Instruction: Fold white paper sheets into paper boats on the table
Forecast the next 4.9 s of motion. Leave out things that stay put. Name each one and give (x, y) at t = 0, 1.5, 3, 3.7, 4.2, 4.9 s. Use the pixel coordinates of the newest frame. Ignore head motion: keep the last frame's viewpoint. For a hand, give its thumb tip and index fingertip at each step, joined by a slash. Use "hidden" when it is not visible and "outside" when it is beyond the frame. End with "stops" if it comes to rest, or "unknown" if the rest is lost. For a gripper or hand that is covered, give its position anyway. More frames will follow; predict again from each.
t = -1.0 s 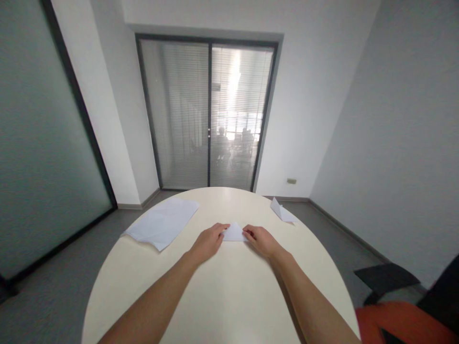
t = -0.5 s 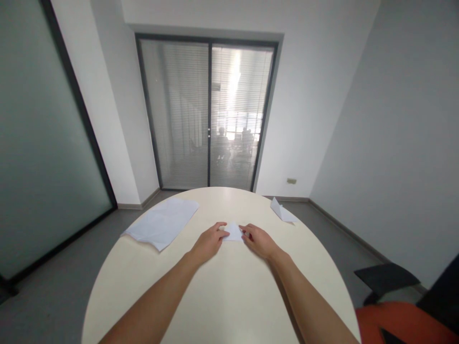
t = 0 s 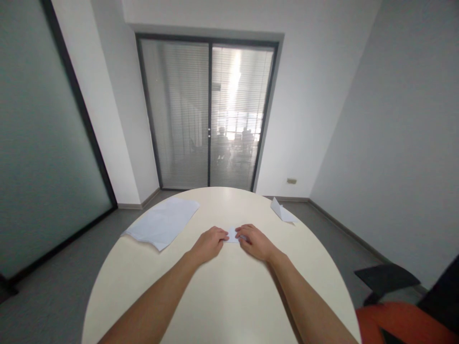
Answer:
right hand: (243, 240)/(236, 238) (234, 244)/(232, 239) (240, 246)/(236, 243) (253, 248)/(248, 246) (243, 247)/(237, 240) (249, 247)/(243, 246)

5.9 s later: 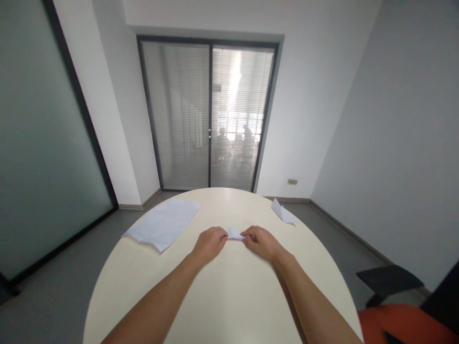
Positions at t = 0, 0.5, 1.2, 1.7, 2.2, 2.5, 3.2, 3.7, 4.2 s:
left hand: (226, 237)/(228, 237) (225, 236)/(228, 235) (225, 234)/(227, 226) (222, 233)/(223, 235) (226, 239)/(229, 235) (227, 242)/(228, 240) (232, 245)/(237, 243) (231, 245)/(235, 247) (235, 249)/(233, 250)
right hand: (245, 240)/(240, 237) (244, 230)/(241, 224) (243, 229)/(238, 224) (240, 242)/(231, 239) (237, 246)/(229, 242) (236, 251)/(230, 242) (235, 251)/(231, 231) (238, 246)/(234, 234) (238, 248)/(233, 236)

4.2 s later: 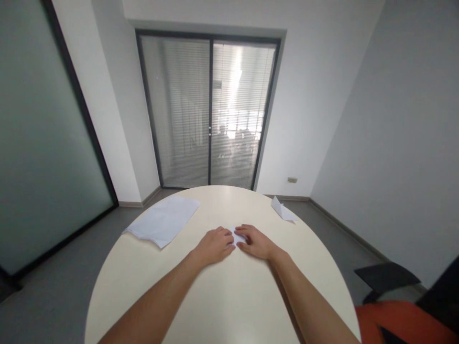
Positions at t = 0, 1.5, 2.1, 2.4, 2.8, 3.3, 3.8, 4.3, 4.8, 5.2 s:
left hand: (235, 246)/(233, 247) (235, 248)/(236, 245) (235, 253)/(237, 250) (235, 257)/(237, 251) (235, 256)/(238, 250) (235, 252)/(233, 232) (233, 243)/(227, 230) (227, 240)/(228, 232) (227, 240)/(227, 232) (223, 234)/(228, 232)
right hand: (238, 245)/(233, 233) (243, 236)/(232, 233) (239, 238)/(237, 237) (242, 233)/(239, 232) (242, 235)/(237, 234) (239, 238)/(233, 231) (242, 237)/(236, 233) (236, 240)/(235, 241) (233, 242)/(231, 240) (233, 244)/(229, 242)

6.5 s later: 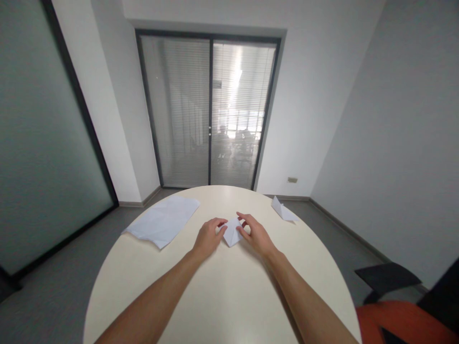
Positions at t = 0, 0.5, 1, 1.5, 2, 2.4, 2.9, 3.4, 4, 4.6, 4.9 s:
folded white paper boat: (232, 233) (231, 232) (230, 232) (228, 222) (227, 221) (231, 226) (234, 226) (233, 229) (231, 234) stops
left hand: (225, 227)/(228, 223) (227, 224)/(230, 224) (220, 219)/(222, 220) (209, 212)/(210, 213) (205, 210)/(205, 212) (212, 216)/(212, 215) (218, 219)/(218, 218) (227, 232)/(233, 220) (228, 230)/(229, 231) (224, 234)/(229, 232) (229, 237)/(231, 236)
right hand: (240, 228)/(236, 214) (237, 227)/(231, 221) (240, 225)/(238, 223) (247, 221)/(246, 218) (249, 225)/(243, 218) (243, 233)/(241, 223) (237, 237)/(238, 219) (238, 231)/(237, 228) (236, 232)/(233, 229) (238, 237)/(229, 231) (235, 237)/(228, 235)

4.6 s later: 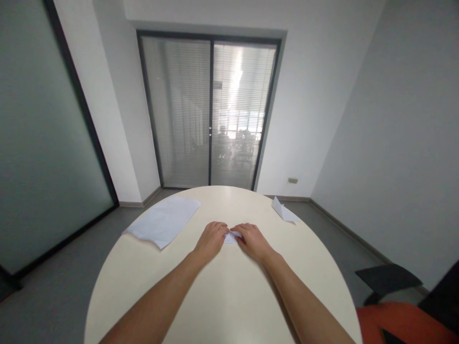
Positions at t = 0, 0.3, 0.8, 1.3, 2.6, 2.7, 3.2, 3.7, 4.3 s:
folded white paper boat: (231, 237) (231, 237) (230, 234) (231, 234) (251, 214) (255, 211) (267, 208) (269, 207) (271, 207)
left hand: (224, 234)/(230, 233) (229, 237)/(232, 236) (232, 241)/(228, 229) (231, 242)/(229, 229) (222, 236)/(213, 222) stops
right hand: (238, 237)/(230, 232) (236, 237)/(229, 235) (233, 241)/(235, 227) (240, 235)/(237, 231) (259, 224)/(263, 214) (262, 219)/(266, 211) (272, 218)/(274, 212) (273, 216)/(275, 209) (273, 215)/(276, 208)

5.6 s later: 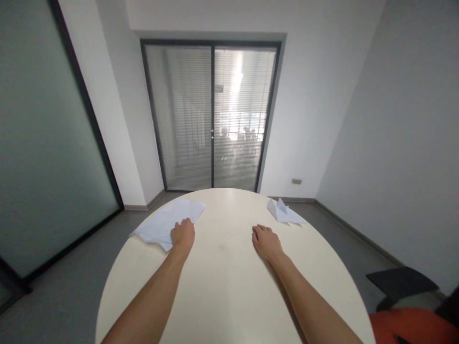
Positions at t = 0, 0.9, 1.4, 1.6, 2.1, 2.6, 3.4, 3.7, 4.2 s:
flat white paper sheet: (170, 222) (172, 215) (219, 225) (229, 234) (240, 246) (248, 252) (246, 252) (242, 249) (241, 246)
left hand: (190, 224)/(189, 225) (186, 212)/(188, 212) (233, 242)/(235, 244) (243, 256)/(245, 253) (231, 242)/(229, 228) (234, 244)/(233, 233) (233, 243)/(227, 229) (229, 239)/(222, 226) (238, 245)/(227, 229)
right hand: (255, 233)/(253, 229) (256, 234)/(254, 230) (267, 219)/(265, 211) (259, 221)/(256, 213) (244, 241)/(244, 230) (236, 241)/(233, 232) (238, 237)/(239, 227) (245, 238)/(250, 227) (250, 236)/(254, 226)

